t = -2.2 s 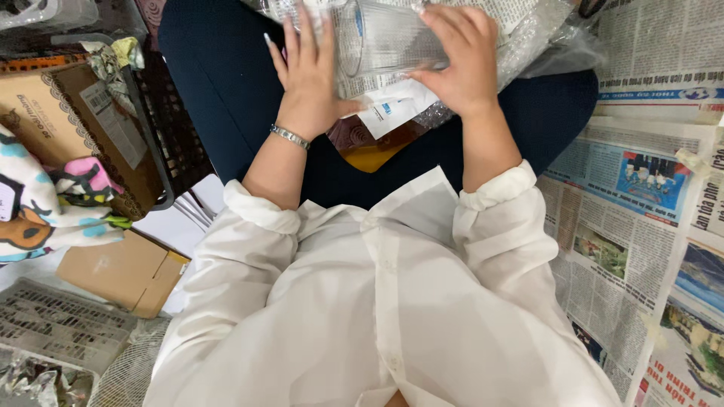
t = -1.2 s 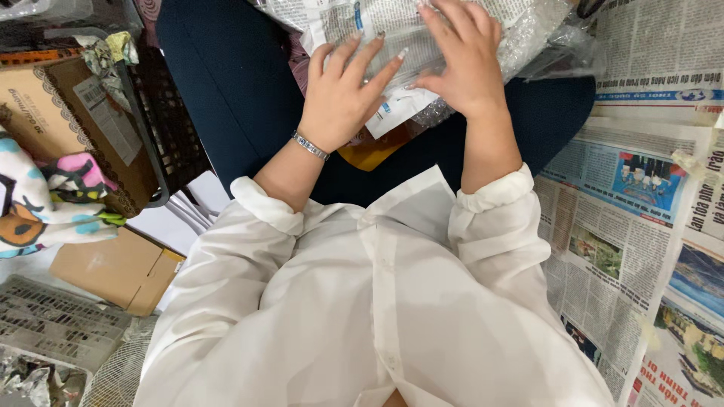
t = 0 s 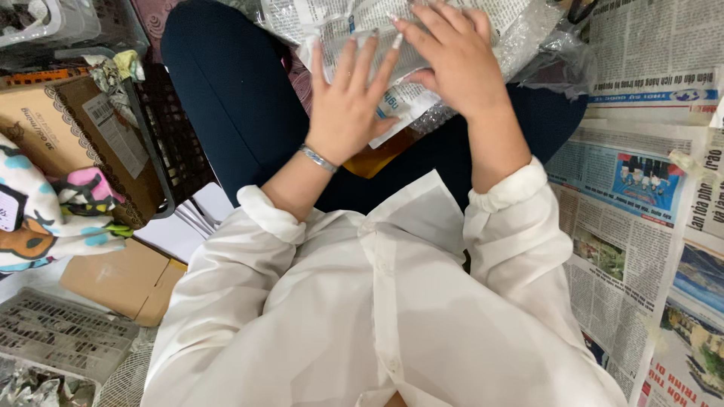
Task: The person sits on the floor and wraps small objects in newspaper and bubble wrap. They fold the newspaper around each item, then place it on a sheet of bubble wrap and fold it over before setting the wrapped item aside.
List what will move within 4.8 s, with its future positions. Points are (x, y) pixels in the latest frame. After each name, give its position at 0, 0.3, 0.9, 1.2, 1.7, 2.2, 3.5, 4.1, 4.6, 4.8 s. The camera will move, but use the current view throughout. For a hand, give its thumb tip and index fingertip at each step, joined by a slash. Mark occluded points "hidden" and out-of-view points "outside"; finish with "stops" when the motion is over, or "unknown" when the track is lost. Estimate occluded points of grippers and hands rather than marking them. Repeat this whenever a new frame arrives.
clear drinking glass: (394, 47) (394, 30) (386, 27) (383, 51) (396, 45) (390, 4) (356, 7) (404, 119) (373, 106) (368, 109)
newspaper sheet with colour photos: (379, 43) (379, 28) (381, 27) (378, 47) (396, 45) (390, 4) outside (386, 130) (391, 94) (386, 95)
left hand: (390, 117)/(390, 49) (390, 71)/(393, 14) outside (380, 18)/(379, 16) (376, 92)/(385, 17) (380, 42)/outside (387, 88)/(362, 39) (388, 133)/(354, 75) (376, 108)/(342, 69) (375, 106)/(349, 73)
right hand: (414, 80)/(402, 26) (411, 50)/outside (409, 46)/outside (412, 85)/(411, 27) (423, 71)/(420, 16) (405, 78)/(415, 15) (372, 68)/outside (468, 93)/(492, 45) (350, 134)/(380, 118) (364, 122)/(396, 99)

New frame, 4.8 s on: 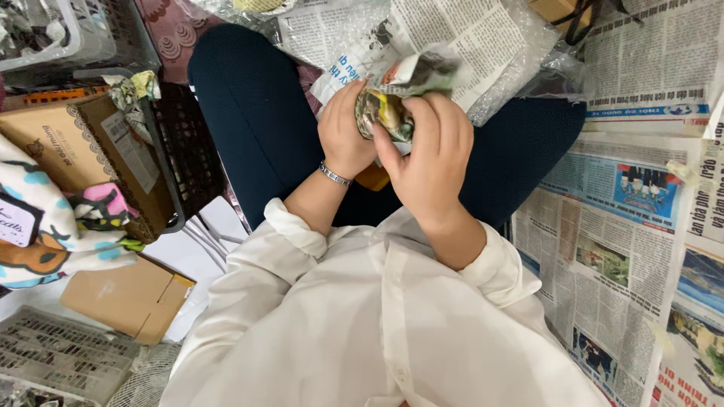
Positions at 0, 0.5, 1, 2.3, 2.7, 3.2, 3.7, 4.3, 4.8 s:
clear drinking glass: (379, 115) (380, 120) (383, 117) (400, 127) (391, 126) (391, 112) (396, 111) (389, 100) (413, 98)
newspaper sheet with colour photos: (396, 102) (389, 114) (392, 115) (406, 127) (395, 127) (395, 109) (400, 108) (389, 98) (413, 98)
left hand: (383, 115)/(360, 83) (394, 128)/(372, 91) (400, 133)/(370, 87) (407, 143)/(388, 95) (399, 144)/(393, 101) (402, 132)/(382, 86) (416, 125)/(387, 81) (393, 118)/(379, 73) (403, 99)/(418, 67)
right hand: (377, 126)/(408, 104) (377, 137)/(398, 133) (395, 125)/(440, 101) (454, 160)/(477, 119) (396, 157)/(410, 145) (397, 116)/(413, 132) (423, 106)/(432, 126) (419, 94)/(430, 97) (489, 91)/(476, 91)

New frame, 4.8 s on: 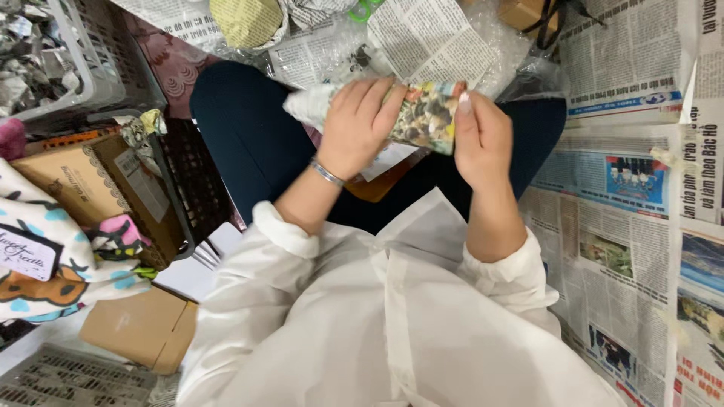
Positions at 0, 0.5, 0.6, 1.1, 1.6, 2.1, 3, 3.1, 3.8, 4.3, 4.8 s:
clear drinking glass: (402, 115) (387, 163) (387, 160) (396, 77) (389, 71) (392, 75) (391, 71) (395, 71) (388, 81) stops
newspaper sheet with colour photos: (402, 115) (376, 147) (379, 141) (398, 68) (387, 71) (392, 75) (391, 71) (395, 71) (388, 81) stops
left hand: (393, 117)/(403, 88) (396, 159)/(412, 166) (391, 150)/(414, 158) (373, 108)/(346, 39) (400, 104)/(380, 40) (396, 90)/(386, 47) (402, 102)/(381, 44) (400, 103)/(378, 48) (401, 96)/(386, 51) (399, 103)/(381, 46) (405, 99)/(380, 49)
right hand: (470, 104)/(460, 105) (422, 211)/(386, 155) (407, 206)/(387, 149) (371, 122)/(410, 57) (382, 118)/(403, 48) (367, 73)/(411, 36) (372, 107)/(373, 86) (337, 136)/(328, 114) (373, 72)/(378, 62) (382, 72)/(387, 47) (381, 65)/(384, 59)

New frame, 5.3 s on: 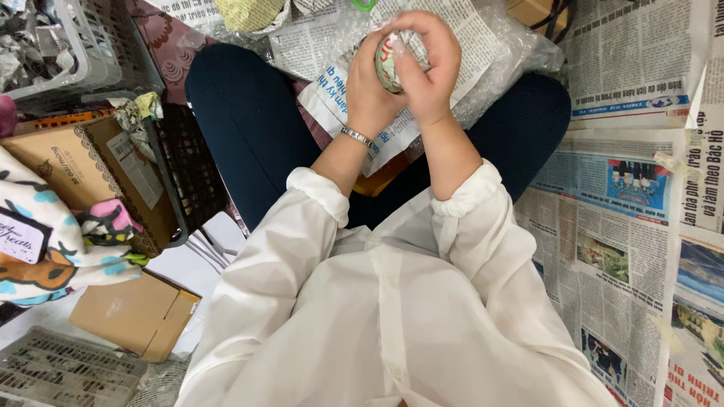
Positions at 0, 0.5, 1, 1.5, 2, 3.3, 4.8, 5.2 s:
clear drinking glass: (399, 61) (398, 61) (395, 58) (394, 60) (393, 61) (447, 63) (325, 102) (369, 121)
newspaper sheet with colour photos: (399, 61) (398, 61) (395, 58) (394, 60) (393, 61) (442, 63) (316, 103) (370, 128)
left hand: (412, 80)/(379, 31) (410, 86)/(381, 31) (408, 80)/(377, 31) (412, 88)/(377, 34) (404, 71)/(371, 37) (419, 139)/(345, 53) (363, 125)/(317, 73) (311, 137)/(338, 48)
right hand: (396, 45)/(397, 28) (399, 43)/(398, 24) (392, 38)/(395, 28) (395, 37)/(392, 15) (400, 29)/(391, 24) (519, 44)/(477, 20) (409, 62)/(369, 21) (415, 37)/outside

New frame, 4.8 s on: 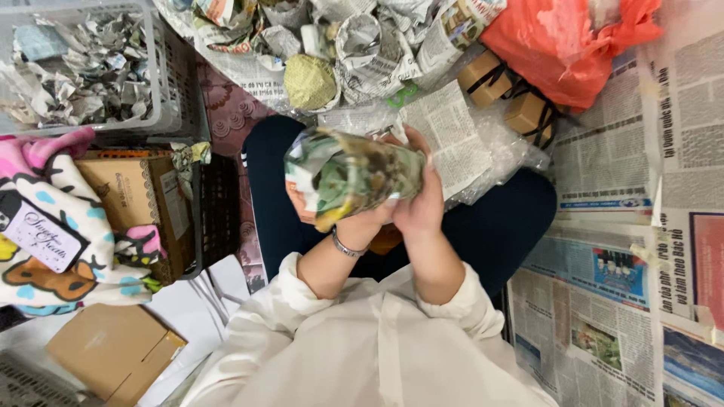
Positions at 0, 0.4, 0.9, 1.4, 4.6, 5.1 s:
clear drinking glass: (362, 175) (397, 195) (391, 170) (396, 75) hidden hidden
newspaper sheet with colour photos: (355, 175) (397, 200) (391, 170) (396, 75) hidden hidden
left hand: (388, 198)/(360, 154) (353, 199)/(383, 141) (375, 179)/(371, 131) (349, 97)/(337, 29) (350, 55)/(351, 49) (353, 57)/(352, 51)
right hand: (432, 158)/(405, 125) (438, 142)/(409, 111) (390, 214)/(383, 129) (377, 85)/(384, 47) unknown

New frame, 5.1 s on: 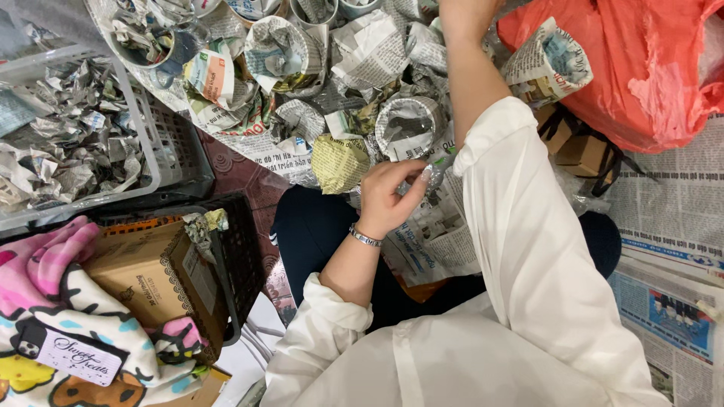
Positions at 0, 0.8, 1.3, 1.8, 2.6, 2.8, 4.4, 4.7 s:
newspaper sheet with blue headline: (436, 220) (436, 220) (436, 220) (436, 220) (436, 220) (444, 212) (436, 178) (427, 184)
bubble wrap sheet: (452, 226) (452, 226) (452, 226) (452, 226) (452, 226) (552, 229) (518, 240) (510, 243)
left hand: (425, 175)/(423, 167) (433, 198)/(429, 193) (471, 230)/(467, 225) (369, 205)/(356, 195) (374, 190)/(332, 160) (353, 183)/(333, 172) unknown

